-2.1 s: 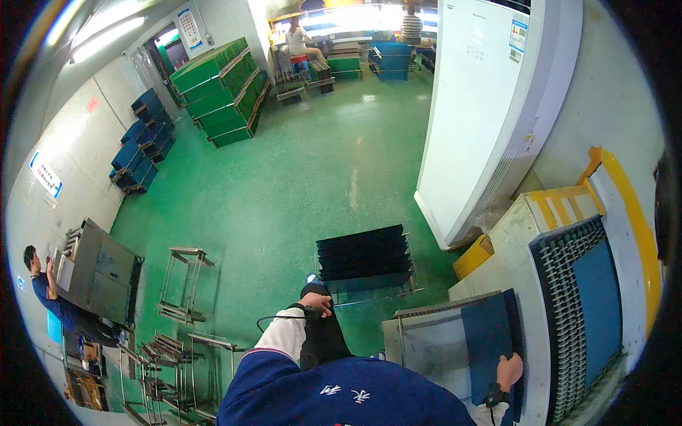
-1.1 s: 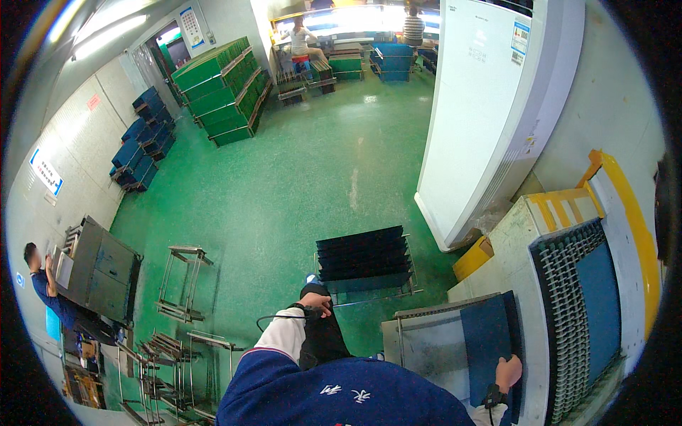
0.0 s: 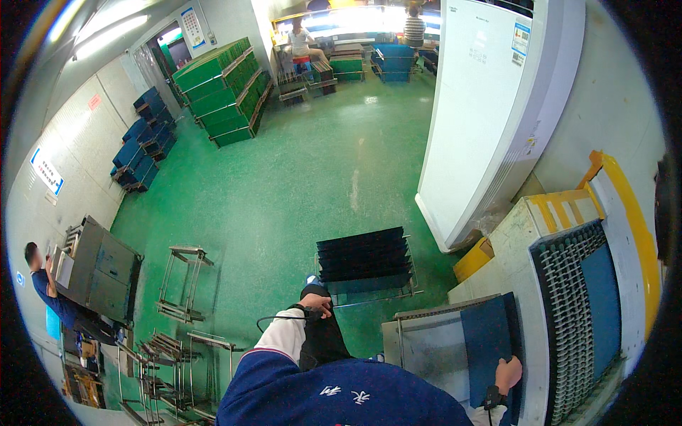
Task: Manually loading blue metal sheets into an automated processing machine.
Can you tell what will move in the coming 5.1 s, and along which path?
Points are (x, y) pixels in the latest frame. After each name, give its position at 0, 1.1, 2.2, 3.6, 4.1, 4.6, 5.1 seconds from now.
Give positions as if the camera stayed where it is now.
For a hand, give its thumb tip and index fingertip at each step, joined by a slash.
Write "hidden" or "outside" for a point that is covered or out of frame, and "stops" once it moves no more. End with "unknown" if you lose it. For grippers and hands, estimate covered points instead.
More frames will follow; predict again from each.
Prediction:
blue metal sheet: (489, 355) (485, 355) (532, 350) (590, 334) (589, 334) (591, 317) (591, 317)
left hand: (330, 299)/(328, 308) (330, 298)/(328, 308) (324, 294)/(323, 304) stops
right hand: (502, 363)/(512, 360) (503, 362)/(514, 358) (545, 376)/(556, 376) (547, 359)/(536, 357) (548, 360)/(538, 356) (507, 363)/(512, 361) (506, 367)/(517, 360)

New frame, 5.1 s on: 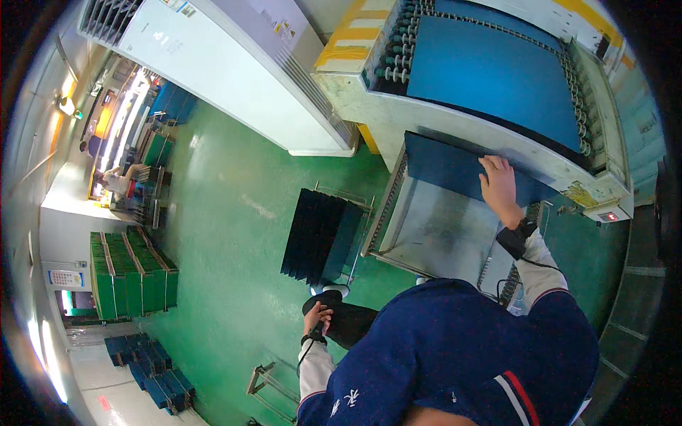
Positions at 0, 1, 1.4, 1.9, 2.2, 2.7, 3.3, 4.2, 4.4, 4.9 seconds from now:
blue metal sheet: (469, 175) (461, 181) stops

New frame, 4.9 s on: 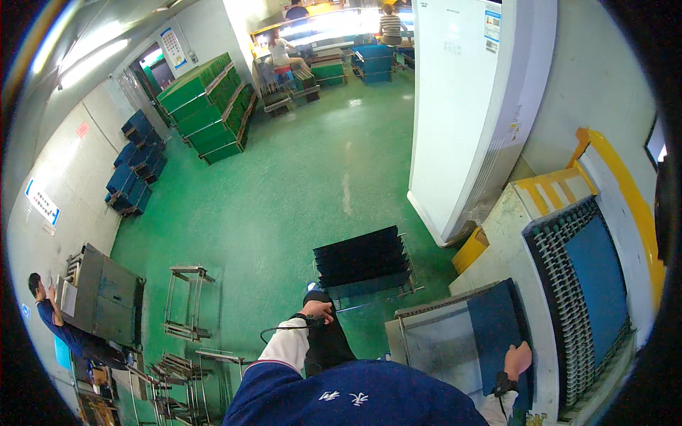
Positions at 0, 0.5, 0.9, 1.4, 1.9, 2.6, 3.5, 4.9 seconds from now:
left hand: (331, 304)/(330, 312) (322, 324)/(317, 328) (313, 362)/(309, 363) (322, 366)/(310, 368) (329, 364)/(329, 359) (325, 361)/(328, 356) (316, 370)/(303, 360) (321, 367)/(307, 359)

